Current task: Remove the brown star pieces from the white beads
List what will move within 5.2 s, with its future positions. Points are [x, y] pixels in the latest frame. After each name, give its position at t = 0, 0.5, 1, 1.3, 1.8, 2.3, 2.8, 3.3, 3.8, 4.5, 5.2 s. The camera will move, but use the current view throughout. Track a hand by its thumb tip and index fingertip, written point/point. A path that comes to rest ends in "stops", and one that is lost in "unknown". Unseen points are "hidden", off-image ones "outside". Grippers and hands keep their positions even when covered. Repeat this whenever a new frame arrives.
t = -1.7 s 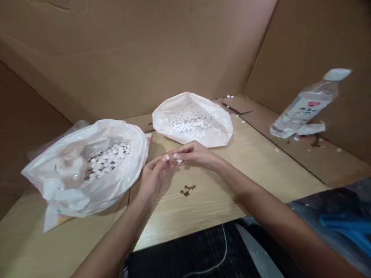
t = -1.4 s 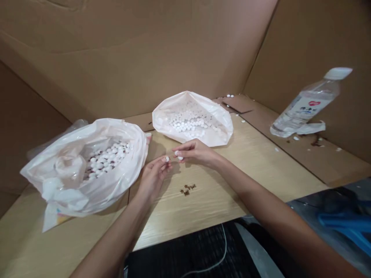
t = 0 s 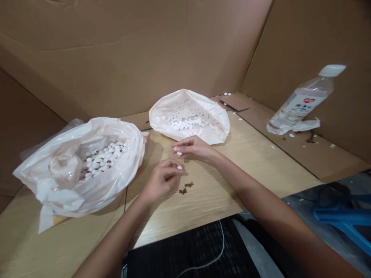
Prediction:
white bead: [180, 168] [175, 163] [184, 176] [179, 170] [168, 160] [174, 165] [175, 165] [175, 165] [174, 164] [179, 169] [179, 169]
white bead: [179, 154] [180, 154] [179, 154] [179, 154] [178, 161] [179, 174] [180, 176] [181, 176] [181, 176] [186, 177] [192, 178]
left hand: [179, 176]/[187, 174] [181, 174]/[183, 167] [190, 187]/[192, 186] [185, 177]/[187, 178] [170, 166]/[177, 165] [176, 174]/[181, 175] [176, 174]/[181, 176] [175, 173]/[181, 175] [175, 172]/[180, 174] [169, 170]/[178, 169] [169, 170]/[178, 168]
right hand: [174, 150]/[171, 147] [175, 151]/[171, 147] [174, 151]/[171, 147] [174, 151]/[171, 148] [179, 166]/[179, 163] [180, 175]/[178, 176] [181, 176]/[180, 177] [183, 176]/[185, 178] [183, 174]/[181, 178] [189, 184]/[187, 184] [188, 178]/[190, 181]

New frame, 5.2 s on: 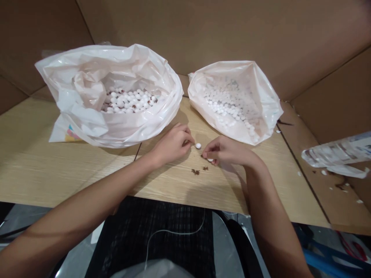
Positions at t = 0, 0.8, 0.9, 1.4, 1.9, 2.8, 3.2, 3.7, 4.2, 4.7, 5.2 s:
white bead: [210, 160] [210, 153] [210, 156] [206, 156] [205, 157] [200, 157] [200, 159] [200, 156] [199, 153] [202, 142] [203, 140]
left hand: [189, 141]/[197, 145] [189, 142]/[197, 145] [189, 142]/[197, 145] [189, 142]/[196, 146] [189, 142]/[196, 145] [189, 143]/[196, 146] [189, 143]/[195, 147] [189, 143]/[195, 147] [189, 142]/[196, 146] [200, 149]/[201, 143] [201, 145]/[202, 144]
right hand: [206, 158]/[206, 162] [211, 157]/[206, 155] [211, 159]/[206, 156] [206, 160]/[204, 158] [206, 159]/[204, 159] [203, 158]/[200, 160] [203, 160]/[200, 161] [200, 160]/[199, 163] [199, 156]/[198, 155] [202, 147]/[201, 142] [203, 146]/[203, 140]

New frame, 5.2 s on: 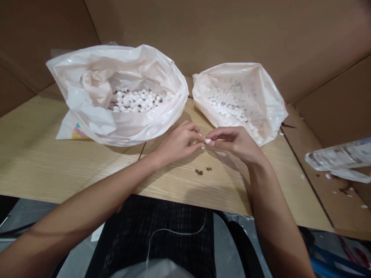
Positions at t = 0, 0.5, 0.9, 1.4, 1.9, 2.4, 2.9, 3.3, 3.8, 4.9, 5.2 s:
white bead: [202, 147] [202, 147] [202, 147] [202, 147] [202, 147] [202, 147] [197, 145] [183, 111] hidden hidden hidden
white bead: [208, 141] [207, 138] [207, 140] [205, 142] [204, 141] [204, 142] [204, 144] [190, 114] hidden hidden hidden
white bead: hidden [200, 132] [201, 133] [200, 135] [199, 134] [198, 126] [197, 116] hidden hidden hidden hidden
left hand: [205, 145]/[206, 144] [206, 143]/[208, 140] [207, 144]/[209, 141] [206, 144]/[204, 146] [205, 141]/[203, 144] [199, 138]/[203, 140] [193, 127]/[202, 122] [154, 96]/[156, 70] [161, 97]/[135, 28] [198, 151]/[205, 152] [193, 160]/[202, 163]
right hand: [208, 147]/[207, 140] [207, 142]/[206, 137] [206, 143]/[204, 138] [204, 146]/[202, 140] [204, 145]/[202, 139] [206, 139]/[204, 136] [198, 147]/[195, 148] [183, 112]/[182, 111] [180, 26]/[173, 26] [220, 108]/[218, 107] [229, 110]/[223, 108]

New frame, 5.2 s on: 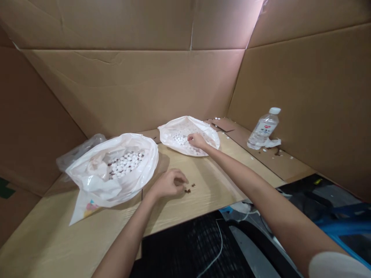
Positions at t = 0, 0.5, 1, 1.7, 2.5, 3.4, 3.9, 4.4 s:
left hand: [183, 186]/[189, 185] [183, 182]/[187, 185] [181, 176]/[185, 176] [180, 175]/[184, 176] [181, 178]/[185, 177] [181, 178]/[185, 177] [182, 178]/[185, 177] [180, 180]/[182, 180]
right hand: [191, 142]/[188, 142] [188, 143]/[186, 144] [184, 149]/[182, 148] [187, 176]/[184, 177] [187, 177]/[185, 179] [187, 178]/[186, 181] [186, 179]/[185, 183] [185, 174]/[184, 175]

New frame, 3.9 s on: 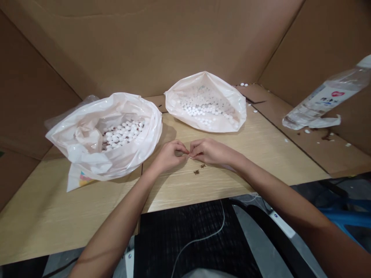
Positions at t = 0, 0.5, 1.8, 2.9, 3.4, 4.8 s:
white bead: hidden hidden [197, 143] [198, 143] [195, 156] hidden
left hand: [187, 155]/[191, 155] [184, 157]/[187, 159] [193, 168]/[197, 172] [193, 162]/[197, 164] [186, 153]/[189, 154] [185, 157]/[187, 161]
right hand: [192, 157]/[190, 162] [192, 152]/[190, 152] [194, 148]/[193, 144] [199, 145]/[194, 144] [198, 158]/[189, 151] [196, 163]/[190, 159]

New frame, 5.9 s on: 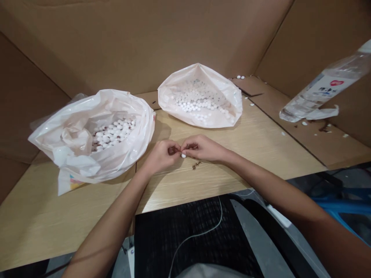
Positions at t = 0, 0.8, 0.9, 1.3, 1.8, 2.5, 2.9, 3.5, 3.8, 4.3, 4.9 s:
left hand: [180, 153]/[182, 155] [175, 153]/[181, 153] [175, 152]/[181, 153] [189, 168]/[193, 169] [193, 165]/[195, 169] [193, 162]/[196, 165] [190, 161]/[192, 168] [187, 161]/[187, 166] [185, 161]/[185, 164] stops
right hand: [183, 154]/[182, 156] [186, 154]/[183, 157] [186, 155]/[185, 157] [186, 154]/[186, 157] [186, 149]/[184, 148] [187, 144]/[186, 144] [188, 144]/[186, 144] [198, 161]/[196, 162] [198, 160]/[196, 164] [199, 157]/[192, 159] [196, 160]/[192, 163]

